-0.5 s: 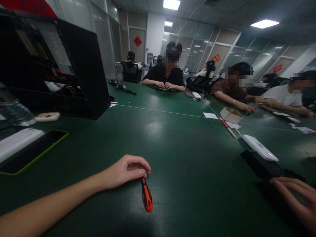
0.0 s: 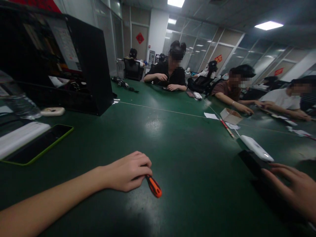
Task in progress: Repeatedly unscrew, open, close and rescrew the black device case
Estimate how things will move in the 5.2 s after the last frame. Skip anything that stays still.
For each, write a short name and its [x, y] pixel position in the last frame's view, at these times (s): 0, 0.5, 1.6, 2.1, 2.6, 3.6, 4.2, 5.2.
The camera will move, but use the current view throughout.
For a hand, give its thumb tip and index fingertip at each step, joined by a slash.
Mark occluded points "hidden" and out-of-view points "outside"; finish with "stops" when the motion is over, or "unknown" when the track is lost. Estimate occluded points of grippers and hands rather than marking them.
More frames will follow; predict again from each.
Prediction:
orange and black screwdriver: [153, 185] [160, 166] [159, 162] [180, 149] [182, 147] [171, 152] [179, 145] [168, 139]
black device case: [257, 166] [220, 162] [150, 172] [149, 173] [149, 171] [151, 169] [148, 171] [151, 161]
left hand: [143, 177]/[151, 178] [146, 165]/[155, 162] [148, 163]/[155, 159] [149, 181]/[159, 173] [151, 178]/[160, 171] [150, 179]/[161, 171] [149, 179]/[153, 165] [153, 167]/[155, 156]
right hand: [264, 172]/[267, 176] [227, 166]/[228, 165] [156, 167]/[157, 155] [186, 147]/[189, 134] [184, 152]/[191, 133] [160, 162]/[179, 142] [171, 155]/[175, 133] [164, 147]/[156, 145]

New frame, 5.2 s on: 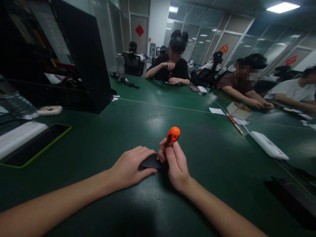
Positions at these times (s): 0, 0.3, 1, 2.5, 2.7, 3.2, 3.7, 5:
orange and black screwdriver: [171, 138] [188, 125] [192, 136] [188, 128] [183, 130] [171, 130] [184, 125] [172, 127]
black device case: [154, 163] [159, 149] [159, 153] [160, 154] [159, 154] [156, 153] [160, 155] [158, 155]
left hand: [156, 168]/[157, 156] [159, 154]/[162, 144] [159, 156]/[160, 147] [159, 158]/[162, 147] [159, 158]/[161, 146] [158, 158]/[161, 146] [159, 160]/[162, 147] [158, 161]/[163, 149]
right hand: [167, 147]/[158, 145] [179, 134]/[173, 132] [184, 141]/[177, 139] [179, 139]/[182, 127] [180, 139]/[173, 132] [167, 140]/[161, 135] [175, 137]/[172, 132] [161, 150]/[159, 154]

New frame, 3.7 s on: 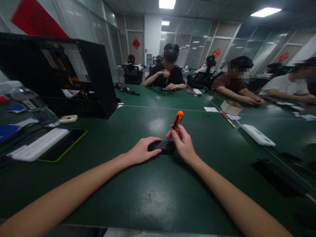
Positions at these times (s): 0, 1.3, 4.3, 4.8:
orange and black screwdriver: [177, 120] [168, 123] [160, 130] [161, 126]
left hand: [160, 151]/[162, 141] [160, 152]/[163, 142] [164, 139]/[164, 140] [165, 142]/[166, 137]
right hand: [171, 130]/[169, 127] [162, 141]/[160, 144] unknown

